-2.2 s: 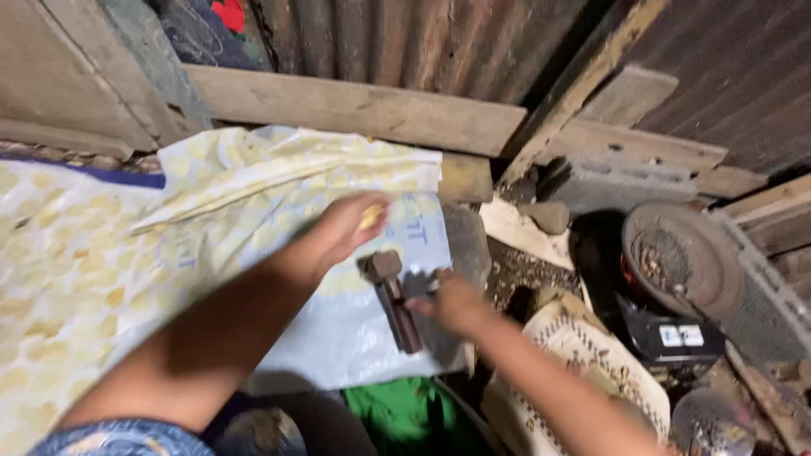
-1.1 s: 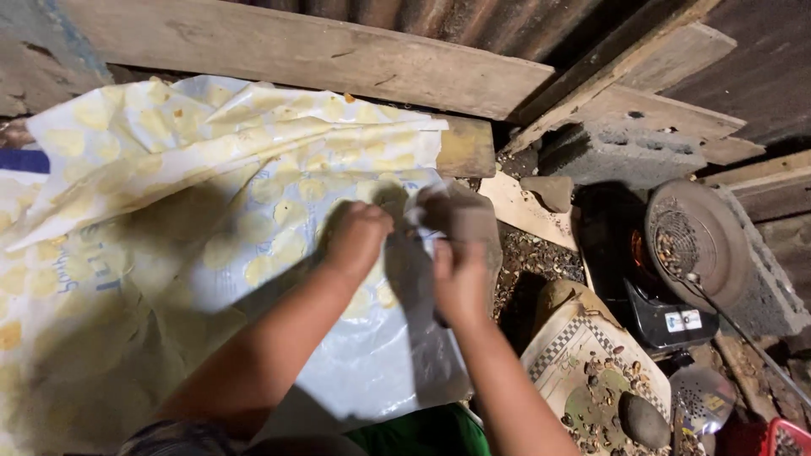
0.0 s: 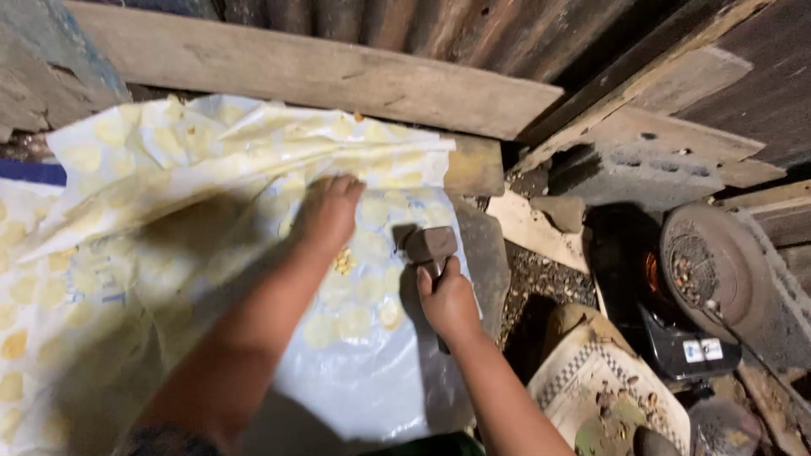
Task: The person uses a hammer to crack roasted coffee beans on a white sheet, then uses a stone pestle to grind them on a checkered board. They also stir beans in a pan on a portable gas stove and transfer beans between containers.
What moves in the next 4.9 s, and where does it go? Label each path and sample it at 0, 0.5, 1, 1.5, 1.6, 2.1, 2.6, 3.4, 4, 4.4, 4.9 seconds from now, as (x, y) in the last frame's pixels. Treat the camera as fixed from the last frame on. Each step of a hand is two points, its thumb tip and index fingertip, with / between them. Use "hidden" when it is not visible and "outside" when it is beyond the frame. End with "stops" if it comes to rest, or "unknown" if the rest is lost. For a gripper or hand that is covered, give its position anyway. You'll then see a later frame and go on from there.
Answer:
short-handled metal hammer: (436, 258) (439, 231) (437, 261) (559, 214) (481, 223) (471, 229) (584, 207) (464, 251) (464, 251) (464, 251) (476, 215)
white plastic sheet with yellow discs: (260, 272) (242, 258) stops
left hand: (351, 193)/(358, 185) (332, 177)/(335, 176) (356, 189)/(366, 185) (425, 226)/(431, 220) (404, 231)/(409, 230) (351, 241)/(360, 227) (438, 223)/(450, 213) (323, 251)/(338, 239) (352, 276)/(347, 247) (362, 270)/(351, 237) (343, 262)/(354, 250)
right hand: (424, 263)/(448, 256) (430, 241)/(449, 233) (423, 273)/(445, 270) (522, 233)/(519, 243) (467, 237)/(481, 230) (459, 236)/(493, 224) (543, 236)/(550, 227) (493, 276)/(496, 269) (538, 266)/(538, 263) (442, 247)/(450, 236) (461, 227)/(476, 233)

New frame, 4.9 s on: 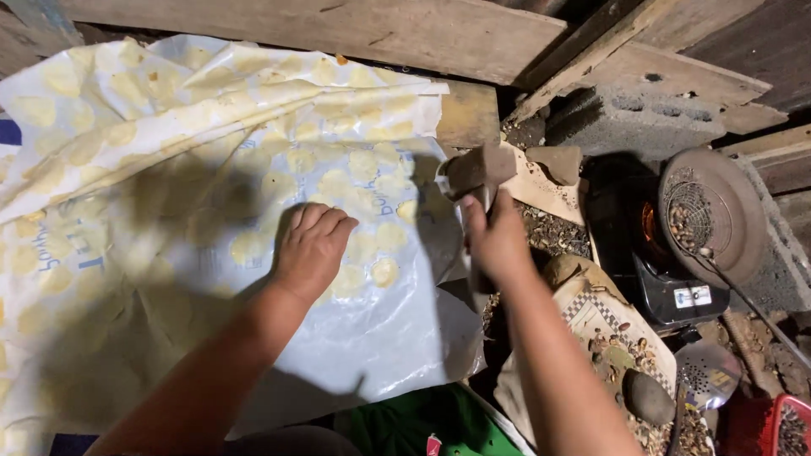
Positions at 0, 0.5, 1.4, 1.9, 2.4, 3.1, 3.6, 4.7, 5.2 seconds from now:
short-handled metal hammer: (482, 187) (565, 237) (519, 222) (463, 238) (470, 239) (474, 239) (546, 229) (531, 247) (451, 231)
left hand: (344, 235)/(355, 223) (429, 231)/(438, 213) (395, 230)/(391, 226) (356, 213)/(356, 192) (369, 213)/(370, 211) (375, 220)/(379, 215) (407, 228)/(412, 208) (409, 249)/(423, 219) (335, 220)/(340, 210)
right hand: (465, 201)/(480, 207) (533, 252)/(527, 254) (503, 237)/(513, 241) (451, 240)/(474, 235) (458, 250)/(473, 249) (461, 251)/(483, 244) (508, 249)/(511, 255) (498, 261)/(489, 273) (443, 242)/(471, 228)

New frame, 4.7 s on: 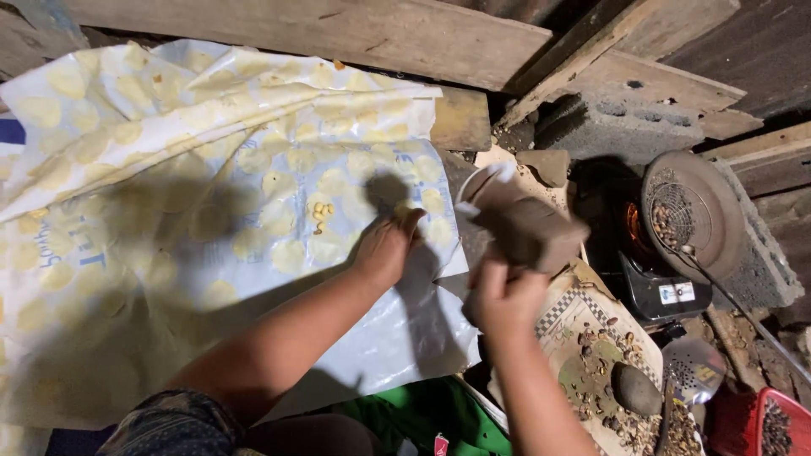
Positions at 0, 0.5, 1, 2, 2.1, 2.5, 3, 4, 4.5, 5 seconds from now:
short-handled metal hammer: (522, 238) (446, 224) (464, 237) (448, 258) (480, 246) (449, 283) (470, 249) (457, 296) (472, 297) (443, 323)
left hand: (404, 243)/(418, 214) (333, 213)/(337, 203) (392, 264)/(402, 258) (380, 260)/(391, 254) (403, 260)/(406, 257) (363, 226)/(374, 206) (350, 206)/(349, 199) (349, 207)/(356, 193) (384, 250)/(395, 242) (372, 241)/(378, 225)
right hand: (491, 252)/(482, 264) (438, 236)/(465, 223) (451, 245)/(461, 249) (434, 272)/(453, 273) (458, 267)/(475, 269) (434, 284)/(459, 280) (451, 270)/(469, 268) (447, 307)/(468, 303) (461, 316)/(478, 313) (430, 331)/(454, 318)

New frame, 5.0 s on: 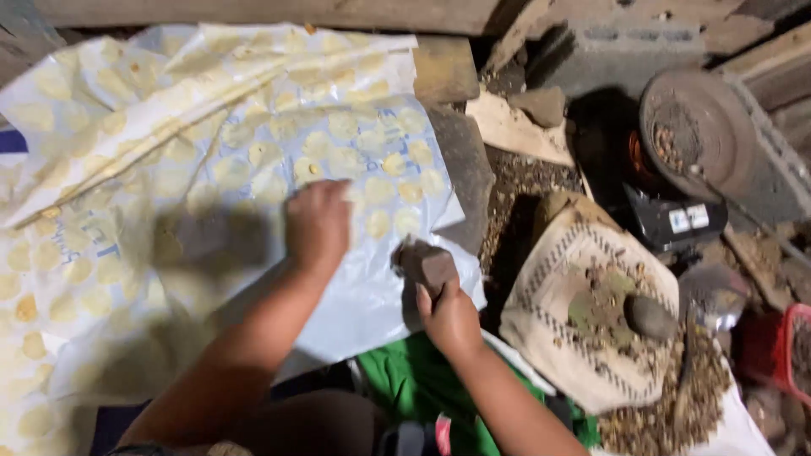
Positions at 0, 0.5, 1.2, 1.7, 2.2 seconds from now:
short-handled metal hammer: (433, 277) (433, 260) (453, 225) (441, 205) (465, 229)
white plastic sheet with yellow discs: (228, 209) (228, 209) (225, 201) (207, 201) (207, 201)
left hand: (347, 205)/(350, 187) (316, 170)/(322, 160) (354, 197)/(354, 172) (279, 177)/(267, 148) (296, 181)/(296, 178)
right hand: (421, 287)/(445, 271) (424, 275)/(448, 264) (442, 233)/(467, 226) (431, 220)/(454, 216) (447, 243)/(468, 246)

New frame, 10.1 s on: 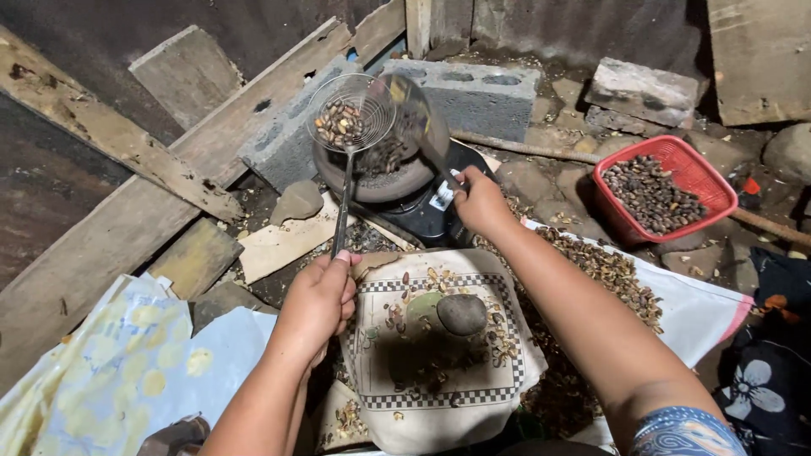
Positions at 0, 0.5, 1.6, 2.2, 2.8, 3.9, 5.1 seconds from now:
rounded stone pestle: (461, 313) (461, 313) (461, 313) (461, 313) (451, 307) (564, 242) (445, 357)
checker-bordered cloth: (441, 345) (441, 345) (441, 345) (441, 345) (427, 339) (483, 322) (409, 346)
wire mesh skimmer: (350, 152) (344, 155) (369, 169) (392, 176) (393, 166) (393, 166) (406, 154)
perforated metal ladle: (405, 133) (386, 157) (507, 88) (679, 166) stops
scoop of dark beans: (384, 155) (361, 157) stops
left hand: (344, 255)/(360, 265) (326, 257)/(345, 268) (363, 259)/(376, 270) (390, 270)/(400, 274) (353, 353)/(342, 340) (449, 315)/(451, 287) (399, 344)/(395, 336)
right hand: (460, 190)/(461, 180) (441, 208)/(439, 205) (520, 204)/(529, 192) (524, 225)/(530, 213) (448, 303)/(448, 274) (547, 255)/(563, 223) (481, 193)/(473, 187)

